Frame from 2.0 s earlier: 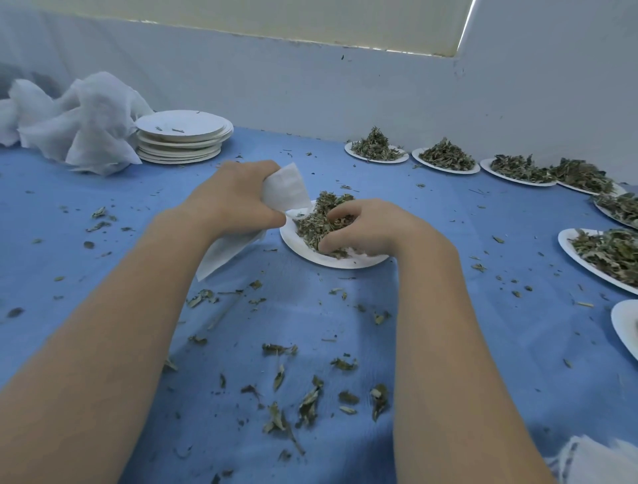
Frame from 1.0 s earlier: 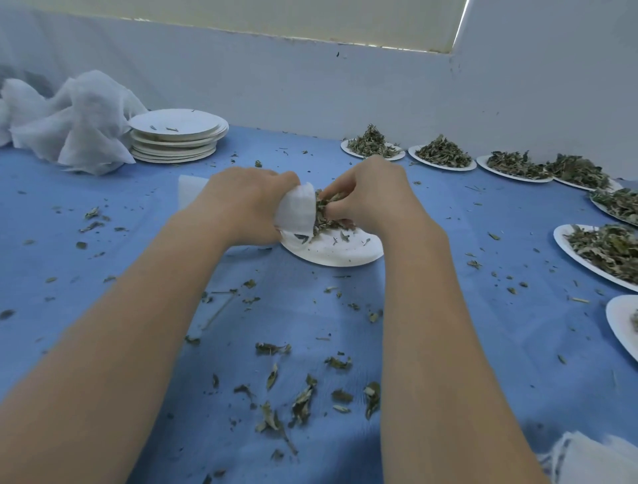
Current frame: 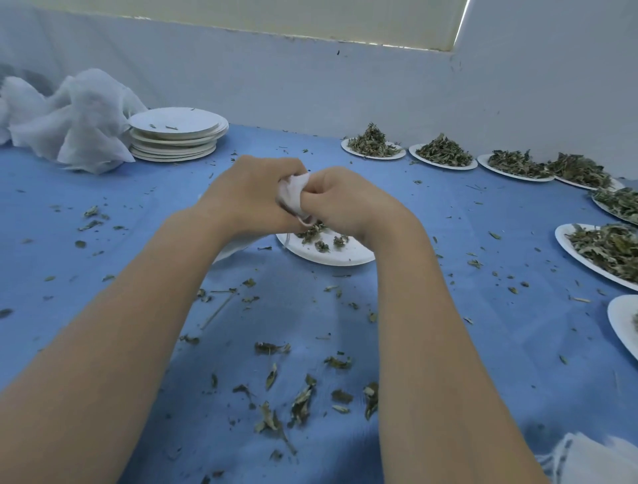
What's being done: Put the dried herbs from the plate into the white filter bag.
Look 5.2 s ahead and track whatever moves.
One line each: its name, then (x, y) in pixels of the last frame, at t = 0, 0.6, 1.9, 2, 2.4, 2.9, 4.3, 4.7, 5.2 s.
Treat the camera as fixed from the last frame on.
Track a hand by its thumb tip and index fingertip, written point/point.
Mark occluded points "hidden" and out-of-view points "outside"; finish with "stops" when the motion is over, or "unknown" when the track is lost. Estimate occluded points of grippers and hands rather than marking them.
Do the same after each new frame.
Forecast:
white filter bag: (290, 194) (273, 194) (289, 205) (294, 207) (296, 187) (289, 187) (290, 201) (306, 204) (297, 191)
pile of dried herbs: (321, 237) (315, 216) (322, 210) (326, 212) (329, 218) (329, 218) (321, 201) (322, 226) (324, 239)
left hand: (313, 221)/(305, 197) (277, 218)/(278, 186) (291, 225)/(288, 183) (291, 227)/(292, 185) (314, 210)/(299, 181) (298, 209)/(288, 175) (288, 221)/(287, 189) (303, 229)/(304, 193) (310, 211)/(291, 189)
right hand: (297, 200)/(300, 220) (326, 226)/(289, 215) (340, 212)/(331, 211) (331, 209)/(323, 205) (306, 187)/(284, 177) (348, 179)/(329, 163) (328, 185)/(323, 178) (314, 211)/(303, 197) (306, 196)/(303, 181)

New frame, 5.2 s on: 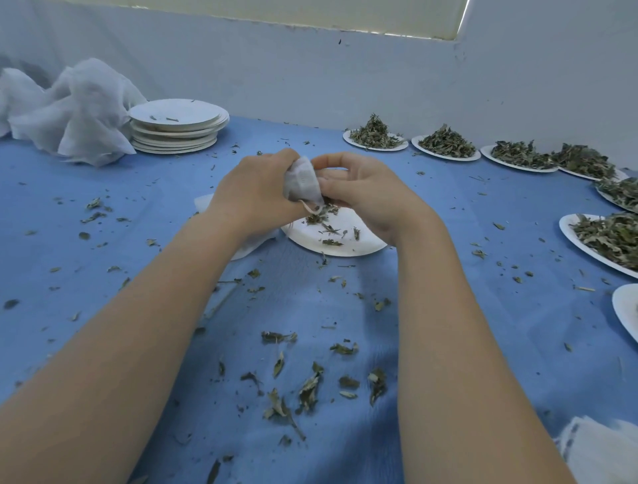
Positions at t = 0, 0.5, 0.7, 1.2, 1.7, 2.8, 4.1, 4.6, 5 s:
white filter bag: (301, 182) (306, 185) (308, 186) (305, 184) (298, 183) (268, 176) (280, 189) (305, 182) (311, 171)
pile of dried herbs: (324, 218) (324, 218) (324, 218) (324, 218) (324, 218) (317, 210) (327, 185) (321, 214) (321, 225)
left hand: (314, 202)/(294, 179) (325, 206)/(318, 174) (329, 211)/(318, 179) (331, 220)/(323, 170) (292, 210)/(301, 168) (263, 197)/(258, 162) (272, 205)/(271, 177) (306, 202)/(302, 169) (324, 192)/(306, 170)
right hand: (310, 186)/(306, 171) (309, 193)/(301, 184) (314, 202)/(301, 182) (309, 202)/(305, 203) (316, 176)/(304, 170) (360, 198)/(325, 174) (328, 178)/(321, 167) (309, 180)/(298, 180) (310, 176)/(298, 166)

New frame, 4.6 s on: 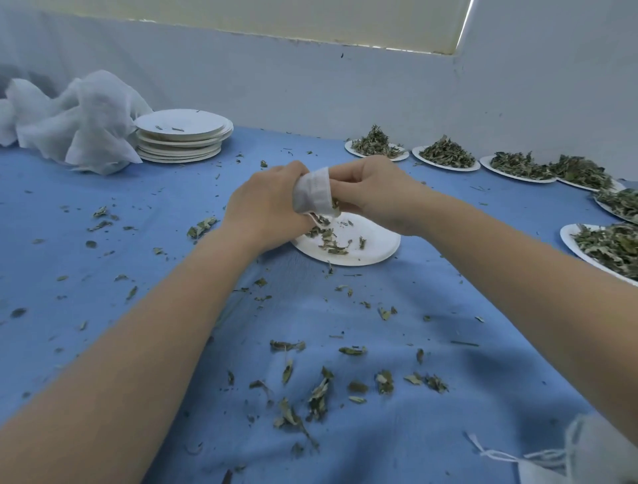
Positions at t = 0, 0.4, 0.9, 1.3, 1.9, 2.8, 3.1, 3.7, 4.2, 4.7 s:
white filter bag: (311, 192) (317, 181) (285, 191) (279, 188) (282, 192) (284, 196) (288, 204) (304, 181) (301, 187) (295, 200)
pile of dried herbs: (329, 225) (328, 235) (328, 235) (328, 235) (347, 245) (335, 242) (343, 205) hidden hidden hidden
left hand: (312, 211)/(307, 179) (330, 202)/(312, 180) (279, 203)/(268, 184) (276, 197)/(263, 179) (276, 200)/(264, 187) (281, 205)/(268, 188) (289, 215)/(284, 192) (327, 201)/(309, 188) (314, 206)/(294, 198) (303, 219)/(294, 200)
right hand: (316, 191)/(304, 190) (316, 186)/(305, 177) (346, 200)/(298, 206) (367, 194)/(341, 192) (364, 225)/(319, 243) (337, 244)/(332, 242) (341, 210)/(336, 210) (312, 187)/(296, 172) (333, 171)/(321, 172) (342, 240)/(335, 241)

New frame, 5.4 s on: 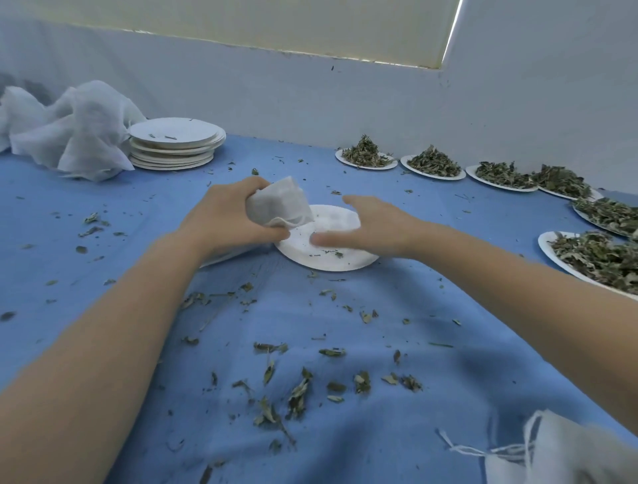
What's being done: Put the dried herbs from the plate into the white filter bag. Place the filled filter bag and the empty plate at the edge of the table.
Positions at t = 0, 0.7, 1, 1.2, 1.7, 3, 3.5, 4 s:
white filter bag: (276, 204) (214, 150) (132, 120) (107, 117) (105, 118) (168, 165) stops
white paper plate: (328, 237) (284, 194) (213, 146) (189, 130) (164, 125) stops
left hand: (286, 231)/(278, 200) (229, 155)/(202, 149) (140, 125)/(111, 121) (110, 140)/(78, 119) (119, 140)/(69, 121) unknown
right hand: (313, 240)/(336, 209) (255, 231)/(329, 166) (173, 175)/(250, 126) (155, 153)/(227, 120) (158, 143)/(182, 112) unknown

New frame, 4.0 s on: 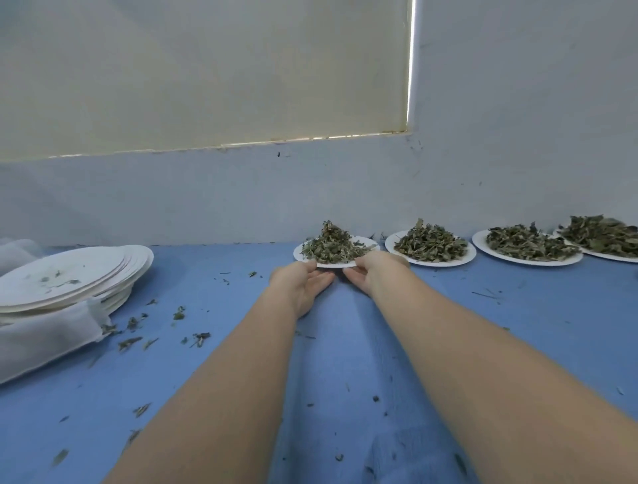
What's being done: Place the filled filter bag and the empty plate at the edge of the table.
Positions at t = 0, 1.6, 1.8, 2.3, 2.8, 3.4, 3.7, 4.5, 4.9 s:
white paper plate: (336, 253) outside outside stops
right hand: (345, 267)/(354, 259) outside unknown

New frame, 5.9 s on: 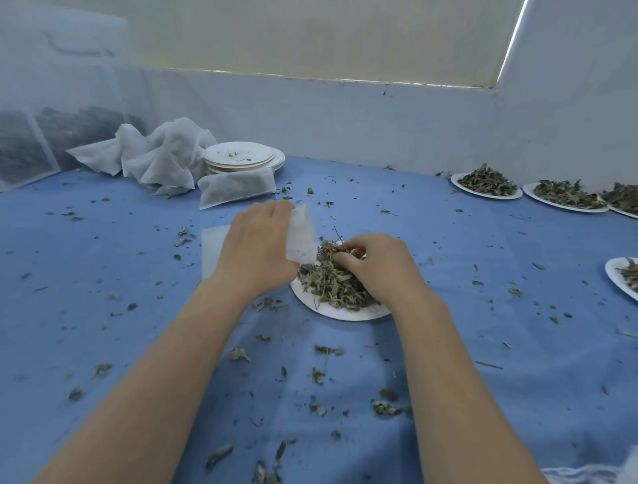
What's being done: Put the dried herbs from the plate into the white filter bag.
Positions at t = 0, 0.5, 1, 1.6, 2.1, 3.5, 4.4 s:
white filter bag: (299, 237) (300, 240) (319, 242) (307, 234) (305, 231) (299, 236) (296, 231)
left hand: (287, 250)/(286, 214) (288, 253)/(288, 218) (330, 253)/(316, 230) (314, 246)/(300, 223) (310, 247)/(297, 227) (305, 250)/(295, 216) (296, 242)/(286, 219)
right hand: (333, 250)/(336, 247) (342, 218)/(343, 211) (333, 239)/(318, 220) (351, 205)/(360, 195) (345, 212)/(349, 205) (350, 248)/(351, 248) (335, 239)/(332, 232)

